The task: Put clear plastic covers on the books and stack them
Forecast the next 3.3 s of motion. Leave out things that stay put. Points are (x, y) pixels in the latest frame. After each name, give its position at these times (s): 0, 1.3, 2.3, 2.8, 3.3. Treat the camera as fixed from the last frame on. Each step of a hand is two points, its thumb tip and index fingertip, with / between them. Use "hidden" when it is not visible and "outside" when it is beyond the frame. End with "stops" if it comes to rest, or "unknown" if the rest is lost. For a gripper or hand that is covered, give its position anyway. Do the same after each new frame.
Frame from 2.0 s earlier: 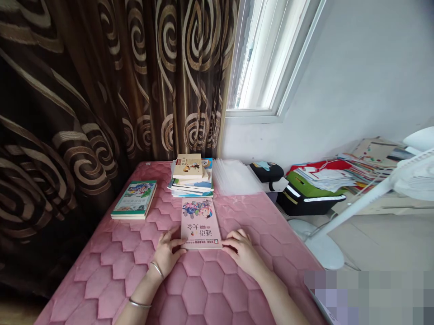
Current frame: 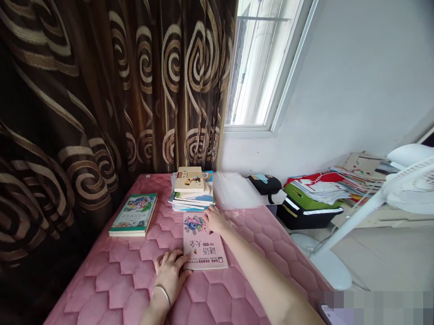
pink illustrated book: (203, 240) (204, 231) stops
left hand: (184, 269)/(190, 256) (179, 236)/(179, 227) (195, 248)/(198, 251) (176, 250)/(182, 253) (204, 248)/(210, 249)
right hand: (204, 216)/(203, 216) (227, 232)/(227, 238) (219, 248)/(221, 250) (233, 248)/(231, 250) (210, 250)/(210, 251)

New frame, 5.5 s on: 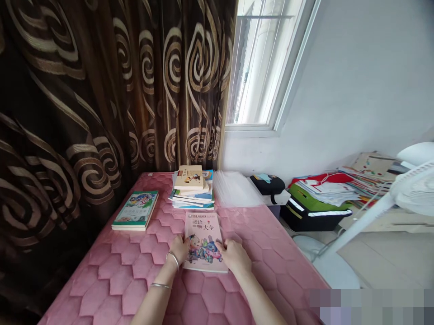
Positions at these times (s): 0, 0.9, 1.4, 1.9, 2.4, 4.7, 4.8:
pink illustrated book: (204, 240) (203, 237) (203, 238) (202, 232) (203, 228) (138, 209) (137, 209)

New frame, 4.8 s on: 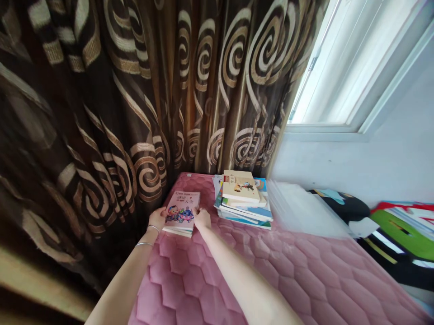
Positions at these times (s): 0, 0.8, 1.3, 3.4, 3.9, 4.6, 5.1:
clear plastic book cover: hidden hidden hidden hidden (302, 208) (289, 292) (280, 295)
left hand: (164, 212)/(168, 209) (163, 218)/(168, 211) (163, 219)/(168, 212) (240, 261)/(240, 249) (241, 261)/(241, 249) (243, 257)/(240, 247) (246, 260)/(240, 245)
right hand: (194, 209)/(195, 212) (191, 228)/(190, 217) (190, 233)/(188, 220) (304, 229)/(294, 220) (325, 217)/(317, 215) outside (307, 286)/(299, 273)

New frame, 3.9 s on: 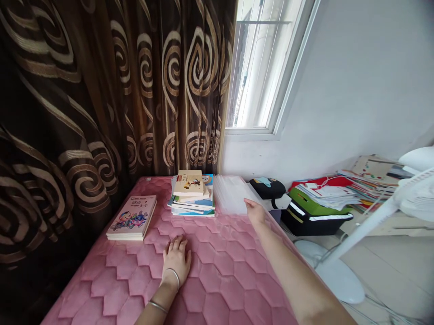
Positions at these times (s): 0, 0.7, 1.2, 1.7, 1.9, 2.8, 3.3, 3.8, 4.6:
clear plastic book cover: (234, 196) (215, 265) (215, 270) (215, 265) (209, 260) (204, 266) (202, 267) (205, 268) (205, 264)
left hand: (186, 251)/(187, 241) (186, 247)/(186, 239) (189, 249)/(187, 237) (210, 253)/(211, 265) (204, 256)/(204, 263) (168, 255)/(165, 256) (167, 263)/(168, 250) (219, 275)/(211, 250) (180, 259)/(178, 242)
right hand: (246, 200)/(244, 199) (206, 322)/(200, 309) (232, 256)/(229, 248) (225, 255)/(218, 251) (215, 263)/(206, 263) (246, 255)/(241, 243) (244, 258)/(238, 251) (244, 259)/(238, 252) (224, 265)/(223, 249)

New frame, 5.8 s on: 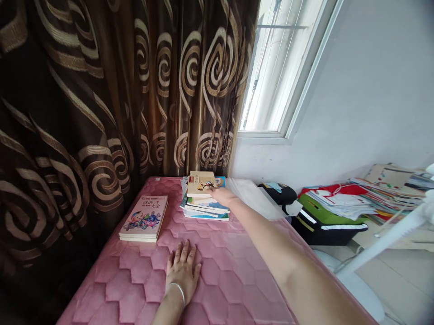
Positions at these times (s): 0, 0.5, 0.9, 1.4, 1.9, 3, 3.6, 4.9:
cream illustrated book: (202, 183) (202, 183) (204, 186) (208, 193) (209, 197) (256, 272) (253, 269) (248, 271)
right hand: (215, 195)/(208, 192) (215, 194)/(208, 193) (216, 198)/(211, 197) (221, 195)/(225, 193) (217, 203)/(218, 206) (270, 277)/(268, 281) (260, 248)/(263, 258) (258, 252)/(264, 264)

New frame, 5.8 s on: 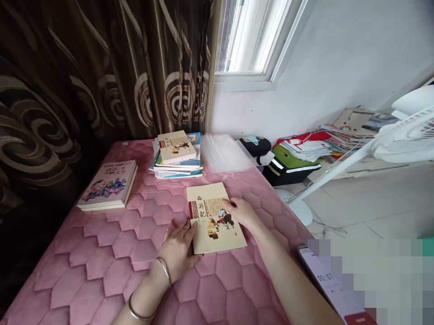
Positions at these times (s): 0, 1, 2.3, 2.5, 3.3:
left hand: (195, 255)/(198, 225) (200, 257)/(198, 230) (201, 260)/(198, 229) (191, 252)/(188, 225) unknown
right hand: (223, 201)/(228, 209) (223, 202)/(227, 209) (221, 201)/(223, 205) (220, 203)/(222, 206) (219, 206)/(218, 207)

